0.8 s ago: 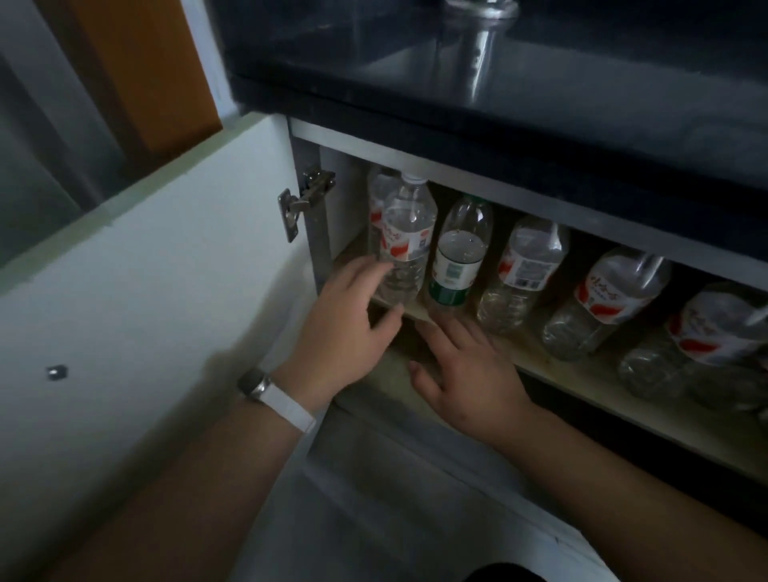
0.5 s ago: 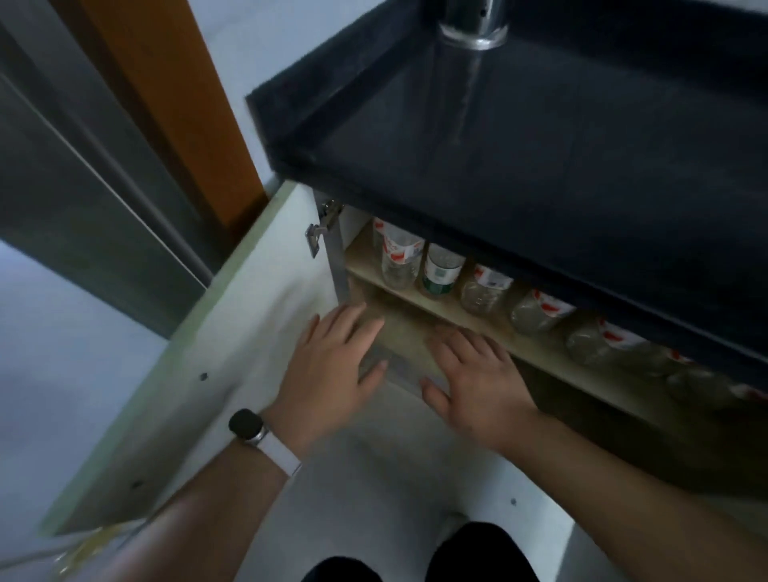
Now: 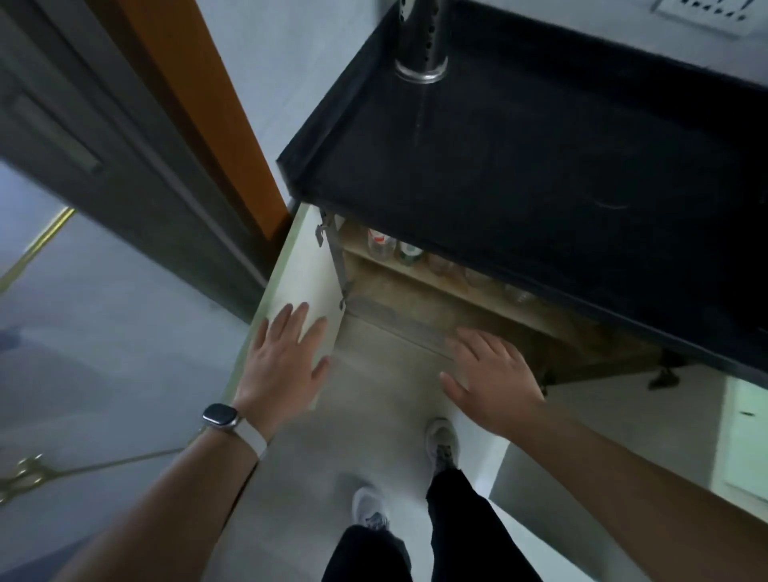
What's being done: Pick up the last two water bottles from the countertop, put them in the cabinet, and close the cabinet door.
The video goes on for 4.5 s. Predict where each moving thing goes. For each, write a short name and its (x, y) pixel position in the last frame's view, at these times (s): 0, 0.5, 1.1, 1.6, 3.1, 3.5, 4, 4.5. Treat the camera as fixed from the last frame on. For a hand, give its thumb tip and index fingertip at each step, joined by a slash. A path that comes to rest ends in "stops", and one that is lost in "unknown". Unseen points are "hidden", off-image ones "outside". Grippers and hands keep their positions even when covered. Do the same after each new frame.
pale green cabinet door: (292, 310) (300, 315) (346, 319) (353, 323) (382, 277) (397, 266) (408, 259) (406, 251)
pale green cabinet door: (624, 462) (624, 462) (634, 468) (621, 452) (577, 370) (588, 343) (585, 335) (603, 337)
left hand: (326, 358)/(317, 319) (278, 422)/(256, 369) (338, 426)/(338, 380) (346, 428)/(342, 389) (438, 345)/(447, 287) (458, 324)/(474, 254) (461, 268)/(475, 245) (462, 280)/(480, 250)
right hand: (444, 370)/(448, 339) (531, 504)/(546, 461) (640, 573)/(687, 530) (581, 545)/(601, 494) (506, 376)/(543, 329) (514, 324)/(556, 275) (543, 304)/(558, 274) (547, 299)/(567, 272)

